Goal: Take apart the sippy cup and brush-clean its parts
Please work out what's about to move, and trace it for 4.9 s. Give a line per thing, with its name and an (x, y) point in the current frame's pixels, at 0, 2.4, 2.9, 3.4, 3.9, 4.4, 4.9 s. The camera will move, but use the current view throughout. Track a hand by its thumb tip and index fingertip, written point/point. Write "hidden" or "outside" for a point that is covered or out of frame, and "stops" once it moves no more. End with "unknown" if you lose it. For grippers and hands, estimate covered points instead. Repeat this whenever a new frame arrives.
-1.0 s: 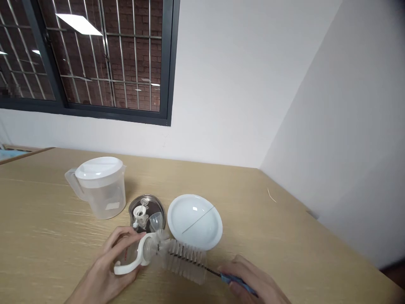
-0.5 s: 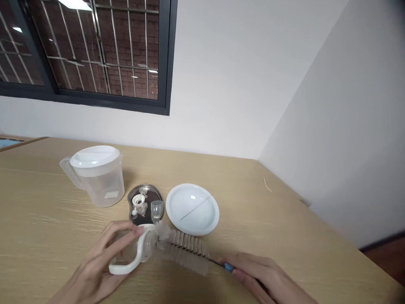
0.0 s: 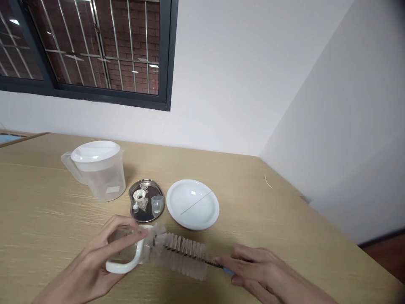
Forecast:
clear sippy cup with white handles: (130, 246) (161, 197) (162, 195) (164, 194) (139, 238) (143, 235) (144, 236)
bottle brush with blue handle: (199, 259) hidden hidden (291, 237) (241, 214) (219, 209) (199, 204)
left hand: (126, 257)/(146, 233) (158, 200)/(173, 188) (188, 193)/(191, 198) (169, 195)/(168, 178) (145, 242)/(135, 212) (147, 247)/(145, 215) (126, 220)/(128, 208)

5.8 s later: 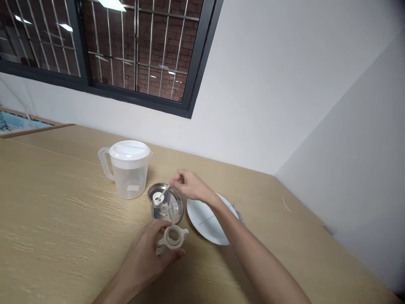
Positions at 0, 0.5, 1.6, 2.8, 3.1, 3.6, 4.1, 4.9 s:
clear weighted straw with disc top: (166, 191) (178, 212) (173, 231) stops
white screw collar ring: (158, 198) (158, 198) (158, 198) (158, 199) (160, 197) (168, 196) (170, 196) (173, 197)
clear silicone spout: (164, 209) (164, 209) (164, 209) (164, 204) (168, 194) (169, 196) (171, 195) (174, 196)
left hand: (176, 248)/(172, 227) (175, 244)/(172, 228) (172, 239)/(165, 215) (158, 203)/(166, 193) (160, 203)/(167, 189) (167, 202)/(168, 179) (170, 202)/(171, 182) (173, 203)/(175, 188)
right hand: (170, 183)/(174, 184) (184, 202)/(186, 197) (177, 242)/(167, 223) (168, 208)/(164, 207) (169, 199)/(166, 190) (169, 203)/(165, 188) (176, 192)/(174, 190) (178, 201)/(179, 195)

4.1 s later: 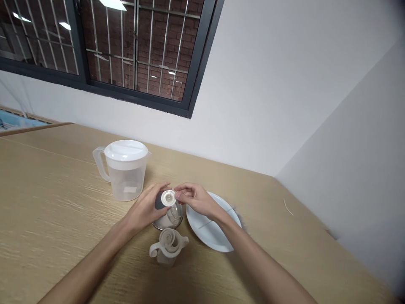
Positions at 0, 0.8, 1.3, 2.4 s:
white screw collar ring: (168, 198) (172, 200) (179, 204) (171, 244)
clear silicone spout: (169, 198) (172, 199) (179, 204) hidden
left hand: (168, 205)/(170, 184) (171, 207)/(174, 190) (181, 215)/(172, 188) (173, 255)/(171, 232)
right hand: (174, 195)/(173, 192) (177, 204)/(177, 198) (187, 195)/(172, 198) (179, 251)/(159, 240)

